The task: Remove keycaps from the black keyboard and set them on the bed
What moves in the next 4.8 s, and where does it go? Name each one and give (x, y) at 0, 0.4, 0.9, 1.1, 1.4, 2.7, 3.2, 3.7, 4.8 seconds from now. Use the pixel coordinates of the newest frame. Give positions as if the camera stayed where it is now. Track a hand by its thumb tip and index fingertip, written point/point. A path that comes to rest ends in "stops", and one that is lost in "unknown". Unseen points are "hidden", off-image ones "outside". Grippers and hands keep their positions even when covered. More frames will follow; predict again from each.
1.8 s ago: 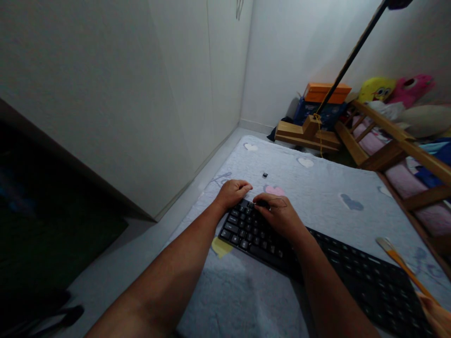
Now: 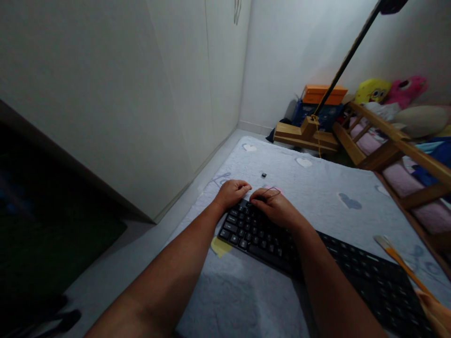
wire keycap puller: (261, 199) (261, 197) (261, 190) (262, 188) (262, 186) (284, 180) (291, 184) (292, 192) (390, 246)
black keycap: hidden hidden hidden hidden (255, 202) (265, 194) (271, 195) (272, 198) (257, 188)
left hand: (251, 188)/(252, 193) (250, 188)/(252, 194) (250, 188)/(251, 194) (250, 188)/(251, 194) (250, 188)/(251, 194) (250, 188)/(251, 190) (260, 195)/(260, 188) (271, 202)/(273, 201) (259, 193)/(257, 190)
right hand: (253, 201)/(249, 204) (252, 199)/(248, 203) (252, 195)/(252, 201) (252, 192)/(253, 199) (251, 192)/(253, 198) (271, 182)/(271, 188) (278, 186)/(275, 191) (280, 193)/(275, 196) (373, 240)/(359, 231)

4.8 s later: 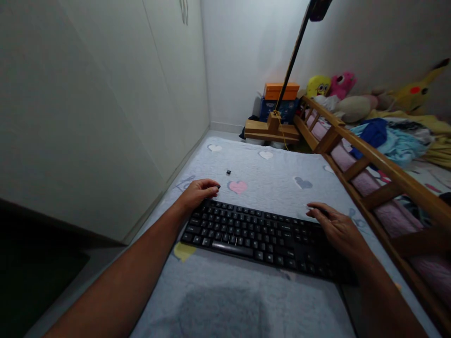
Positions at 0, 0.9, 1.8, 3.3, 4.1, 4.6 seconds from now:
wire keycap puller: (326, 213) (348, 217) (327, 215) (242, 170) (239, 168) (238, 168)
black keycap: (218, 186) (219, 185) (223, 184) (236, 176) (233, 173) (234, 173)
left hand: (219, 190)/(220, 188) (220, 188)/(219, 186) (222, 187)/(225, 185) (221, 183)/(223, 179) stops
right hand: (313, 211)/(306, 207) (337, 210)/(327, 210) (316, 211)/(309, 210) (237, 179)/(235, 177) (236, 175)/(234, 174) (236, 176)/(234, 174)

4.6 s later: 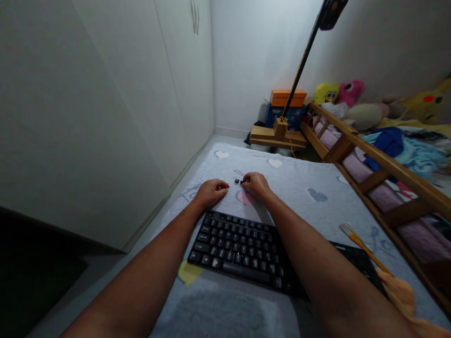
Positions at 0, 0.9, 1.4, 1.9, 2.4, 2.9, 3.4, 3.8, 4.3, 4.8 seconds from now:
wire keycap puller: (247, 177) (245, 176) (246, 176) (266, 185) (249, 209) (245, 211) (243, 213) (237, 208) (233, 208) (229, 207)
left hand: (227, 191)/(228, 189) (227, 191)/(229, 188) (227, 191)/(229, 188) (227, 189)/(229, 187) (223, 201)/(229, 202) (219, 204)/(224, 204) (222, 209)/(228, 208) (224, 215)/(230, 212) (226, 219)/(231, 215) (224, 215)/(228, 217)
right hand: (244, 185)/(243, 182) (243, 184)/(242, 182) (243, 184)/(242, 180) (263, 177)/(255, 186) (239, 215)/(236, 210) (238, 217)/(232, 213) (237, 217)/(229, 215) (233, 212)/(223, 213) (230, 211)/(225, 217) (228, 213)/(223, 216)

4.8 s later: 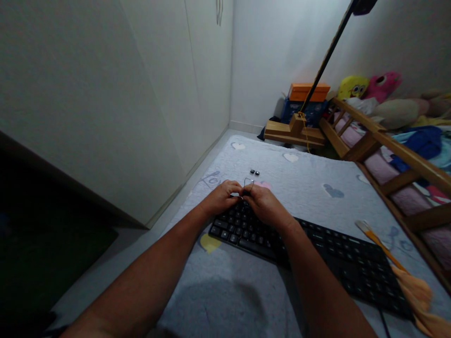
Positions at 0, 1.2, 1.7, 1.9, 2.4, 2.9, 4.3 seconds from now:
wire keycap puller: (247, 192) (244, 191) (251, 190) (252, 189) (250, 184) (252, 179) (265, 188)
left hand: (241, 200)/(244, 201) (238, 191)/(244, 193) (238, 191)/(244, 191) (238, 191)/(243, 191) (239, 187)/(244, 191) (237, 184)/(243, 190) (248, 203)/(248, 200)
right hand: (246, 198)/(240, 199) (241, 196)/(238, 199) (246, 195)/(244, 201) (247, 193)/(244, 200) (243, 189)/(243, 197) (245, 187)/(246, 192) (255, 193)/(250, 193)

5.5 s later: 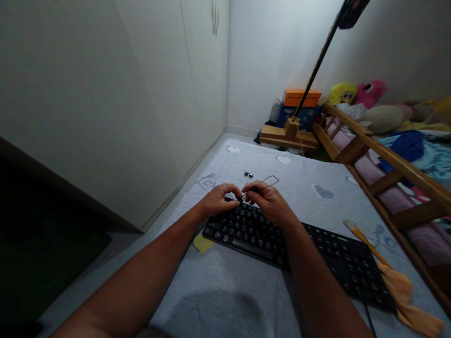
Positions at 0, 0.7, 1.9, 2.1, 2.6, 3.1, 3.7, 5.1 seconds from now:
wire keycap puller: (256, 191) (255, 188) (258, 180) (257, 180) (266, 171) (262, 172) (261, 172) (265, 193)
black keycap: (241, 201) (241, 198) (248, 186) (248, 185) (257, 177) stops
left hand: (238, 204)/(241, 200) (240, 200)/(241, 197) (249, 188)/(248, 185) (248, 188)/(248, 185) (235, 183)/(236, 183) (235, 182)/(236, 184) (234, 183)/(236, 185) (238, 187)/(239, 188)
right hand: (248, 194)/(243, 193) (246, 191)/(242, 191) (250, 190)/(248, 186) (248, 189)/(247, 188) (260, 180)/(258, 178) (259, 179)/(256, 177) (258, 179)/(256, 177) (258, 196)/(255, 196)

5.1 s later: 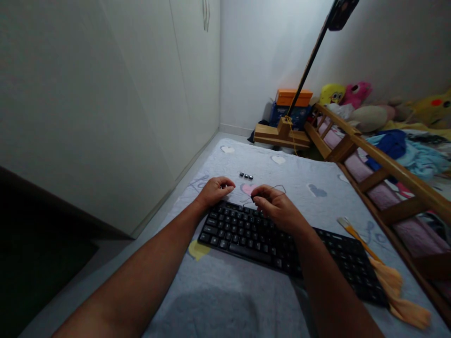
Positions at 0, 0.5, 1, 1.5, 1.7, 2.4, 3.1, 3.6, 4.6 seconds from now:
wire keycap puller: (262, 195) (257, 201) (255, 206) (253, 202) (252, 202) (248, 198) (244, 198) (246, 200) (257, 201)
right hand: (255, 198)/(251, 198) (251, 204)/(247, 206) (250, 207)/(243, 209) (246, 203)/(241, 206) (244, 202)/(240, 206) (244, 203)/(240, 200) (242, 204)/(237, 202) (243, 203)/(236, 202) (247, 202)/(245, 206)

